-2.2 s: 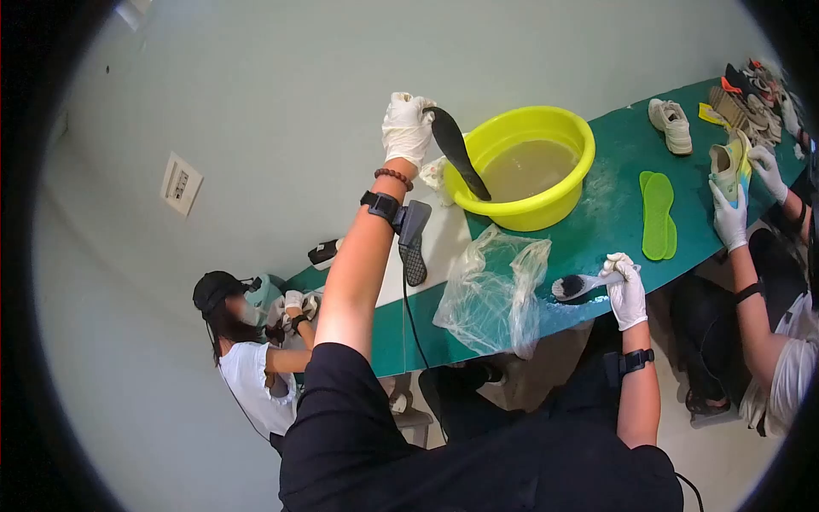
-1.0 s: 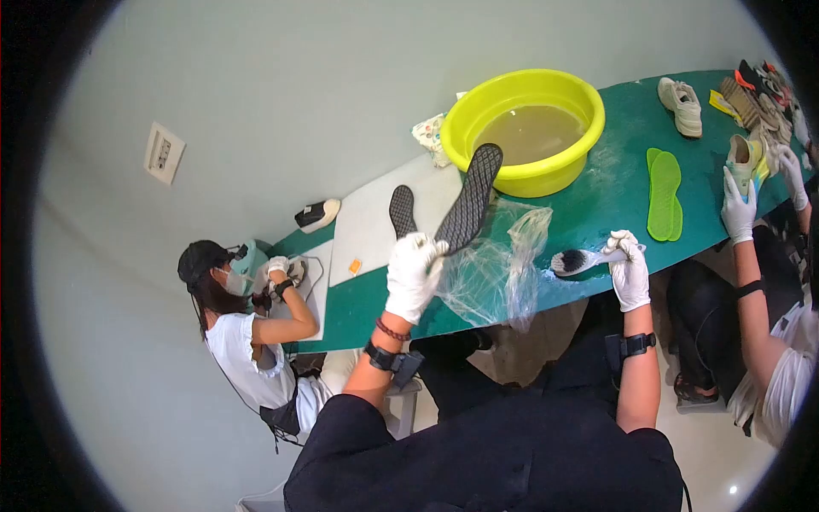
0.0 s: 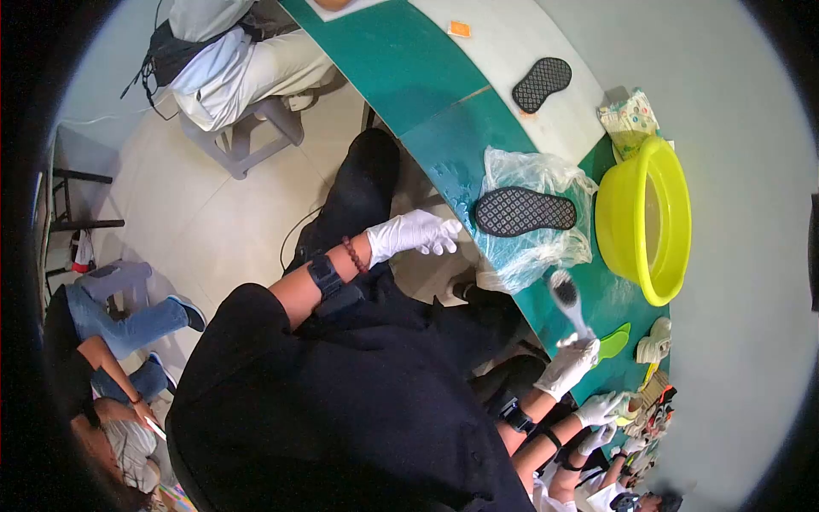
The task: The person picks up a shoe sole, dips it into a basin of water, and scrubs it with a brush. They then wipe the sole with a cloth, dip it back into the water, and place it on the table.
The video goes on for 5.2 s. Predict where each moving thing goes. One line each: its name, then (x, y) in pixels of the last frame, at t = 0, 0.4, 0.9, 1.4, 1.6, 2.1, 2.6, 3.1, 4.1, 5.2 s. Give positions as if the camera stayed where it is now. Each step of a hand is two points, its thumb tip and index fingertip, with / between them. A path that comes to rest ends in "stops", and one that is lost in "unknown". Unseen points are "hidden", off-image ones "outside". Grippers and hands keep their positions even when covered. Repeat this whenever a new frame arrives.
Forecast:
white scrub brush: (571, 306) (542, 236) (517, 228) (521, 229) (509, 228) (509, 230) (506, 232) (497, 231) (527, 220) (531, 220)
left hand: (450, 229)/(451, 238) (488, 212)/(482, 224) (487, 213)/(490, 219) (485, 213)/(475, 225) (480, 216)/(466, 229) (474, 212)/(463, 229) (472, 209)/(462, 234) (479, 220)/(466, 229) (481, 220)/(474, 217) (481, 218)/(472, 225)
right hand: (601, 339)/(590, 326) (531, 279)/(541, 265) (517, 268)/(500, 263) (510, 277)/(490, 274) (508, 276)/(489, 274) (507, 278)/(487, 279) (501, 280)/(484, 283) (495, 274)/(514, 250) (528, 255)/(549, 225) (531, 238)/(534, 252)

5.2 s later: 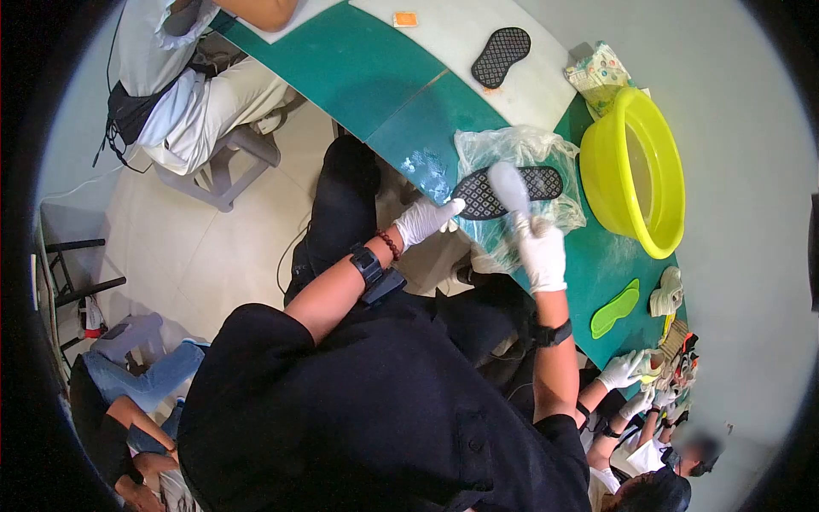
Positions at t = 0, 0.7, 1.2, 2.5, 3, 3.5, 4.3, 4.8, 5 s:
white scrub brush: (513, 197) (496, 207) (518, 195) (481, 211) (508, 199) (540, 190) (486, 208) (492, 203) (544, 180)
right hand: (517, 216)/(523, 229) (504, 227)/(512, 243) (521, 216)/(524, 229) (487, 229)/(488, 251) (514, 217)/(514, 233) (540, 202)/(538, 223) (489, 225)/(490, 249) (503, 213)/(508, 235) (541, 192)/(543, 213)

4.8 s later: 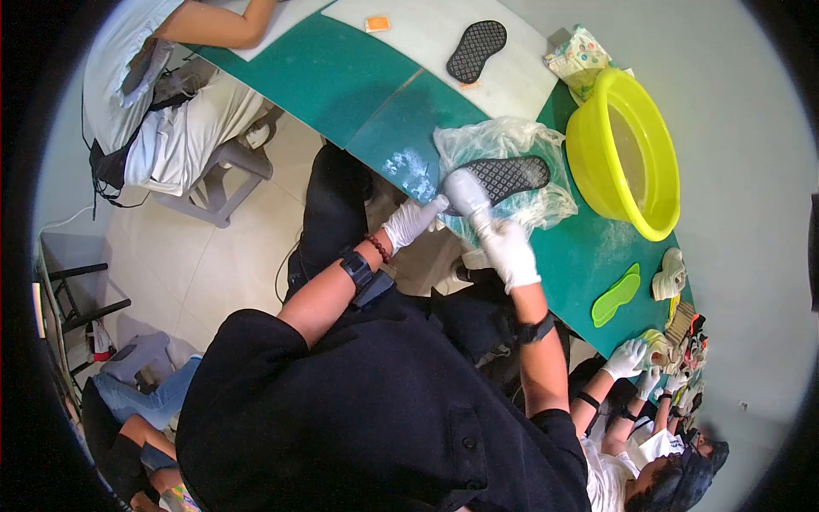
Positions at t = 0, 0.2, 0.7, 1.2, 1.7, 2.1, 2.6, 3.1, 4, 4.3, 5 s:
white scrub brush: (471, 202) (525, 173) (539, 181) (527, 183) (550, 185) (482, 207) (474, 212) (488, 201) (544, 181) (504, 201) (516, 192)
right hand: (482, 212)/(491, 234) (522, 187)/(527, 207) (538, 189)/(542, 210) (526, 192)/(529, 211) (550, 194)/(551, 213) (486, 222)/(487, 235) (481, 226)/(482, 240) (498, 212)/(496, 231) (542, 188)/(540, 208) (506, 215)/(505, 233) (516, 202)/(514, 223)

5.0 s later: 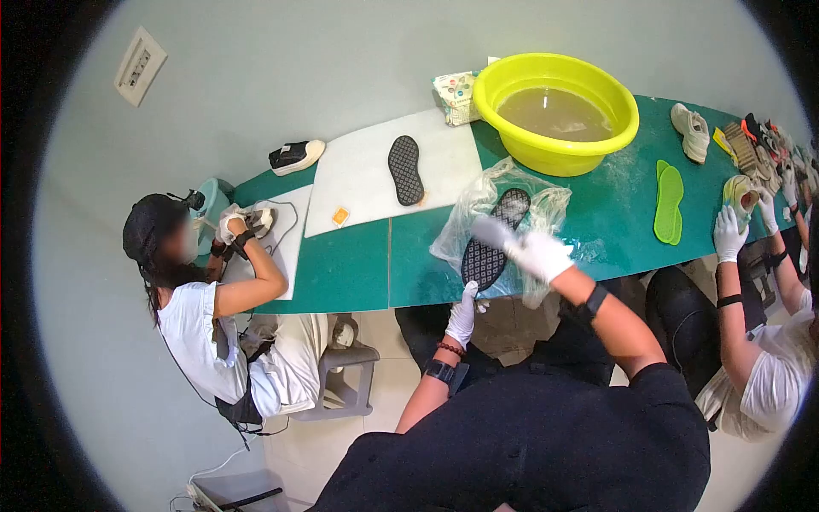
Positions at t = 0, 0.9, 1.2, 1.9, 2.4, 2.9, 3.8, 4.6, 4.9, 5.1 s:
white scrub brush: (502, 238) (484, 256) (479, 279) (483, 286) (484, 286) (487, 284) (490, 279) (486, 280) (488, 274) (542, 209)
left hand: (470, 284)/(480, 291) (470, 284)/(485, 297) (471, 287)/(482, 294) (452, 284)/(481, 277) (467, 276)/(479, 276) (470, 275)/(476, 276) (460, 281)/(481, 280) (469, 283)/(472, 279) stops
right hand: (506, 245)/(525, 256) (490, 268)/(486, 233) (487, 288)/(480, 253) (497, 307)/(488, 272) (504, 307)/(500, 282) (507, 305)/(501, 304) (507, 297)/(495, 296) (495, 289)/(503, 310) (500, 282)/(510, 302) (546, 218)/(550, 240)

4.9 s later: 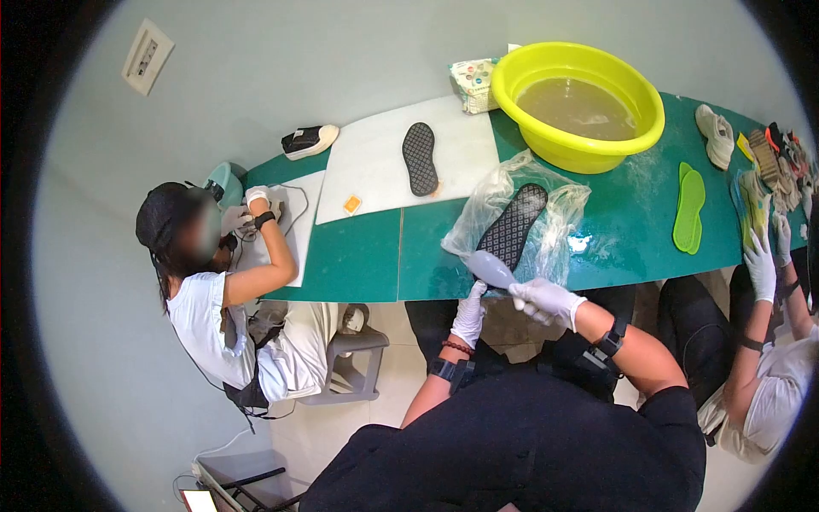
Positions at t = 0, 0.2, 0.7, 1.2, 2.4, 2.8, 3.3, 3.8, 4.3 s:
black patterned insole: (511, 232) (508, 236) (511, 233) (510, 233) (509, 236) (508, 236) (517, 232) (516, 225) (489, 181)
white scrub brush: (499, 275) (559, 210) (505, 279) (511, 261) (521, 233) (522, 232) (628, 209) stops
left hand: (480, 281)/(479, 276) (481, 281)/(479, 277) (482, 280)/(487, 278) (482, 284)/(481, 278) (481, 281)/(482, 279) (480, 280)/(485, 287) (501, 282)/(479, 250) (508, 272)/(471, 220) (501, 215)/(452, 136)
right hand: (511, 285)/(520, 305) (563, 219)/(565, 243) (514, 291)/(527, 308) (524, 271)/(531, 289) (522, 254)/(529, 275) (531, 249)/(535, 269) (615, 238)/(617, 244) stops

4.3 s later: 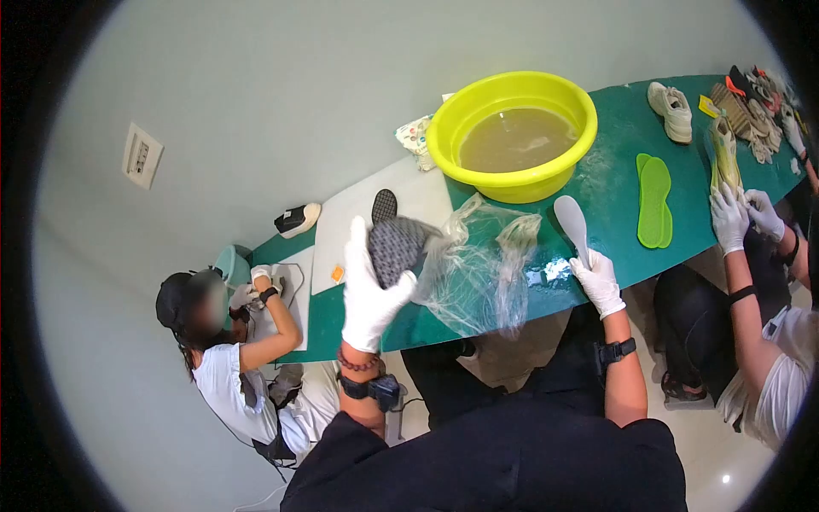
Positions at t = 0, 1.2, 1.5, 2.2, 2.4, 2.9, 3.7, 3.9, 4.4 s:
black patterned insole: (402, 248) (493, 121) (496, 140) (489, 147) (495, 147) (492, 121) (495, 128) (494, 137) (487, 137)
left hand: (412, 276)/(360, 221) (478, 139)/(468, 133) (478, 144)/(473, 138) (485, 145)/(470, 135) (486, 153)/(476, 137) (466, 128)/(450, 118) (481, 140)/(469, 120) (494, 139)/(484, 124) (488, 135)/(487, 127)

